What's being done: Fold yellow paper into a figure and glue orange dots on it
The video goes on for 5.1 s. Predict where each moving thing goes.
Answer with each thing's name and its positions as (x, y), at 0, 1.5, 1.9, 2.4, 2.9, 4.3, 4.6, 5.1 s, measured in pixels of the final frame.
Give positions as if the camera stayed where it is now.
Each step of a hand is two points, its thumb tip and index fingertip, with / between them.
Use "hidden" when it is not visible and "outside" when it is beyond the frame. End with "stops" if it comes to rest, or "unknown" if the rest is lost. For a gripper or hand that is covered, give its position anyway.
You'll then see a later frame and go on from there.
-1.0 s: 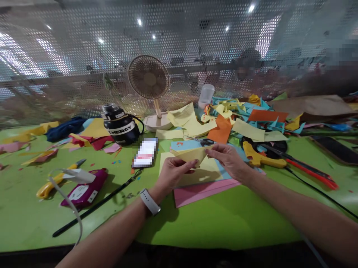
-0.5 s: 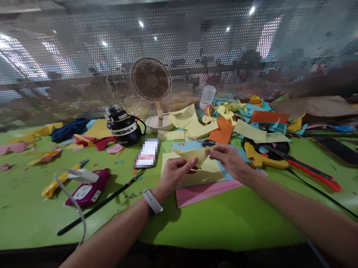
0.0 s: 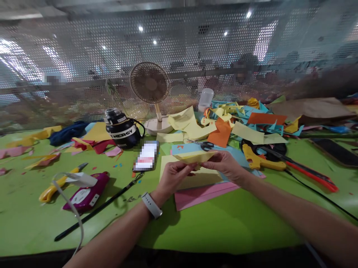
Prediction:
left hand: (196, 165)/(198, 165) (198, 164)/(194, 171) (198, 163)/(193, 170) (192, 161)/(192, 166) (199, 170)/(199, 177) (199, 165)/(196, 168) stops
right hand: (203, 165)/(202, 160) (200, 167)/(199, 168) (200, 164)/(204, 168) (200, 159)/(204, 164) (199, 163)/(202, 169) (202, 165)/(201, 166) stops

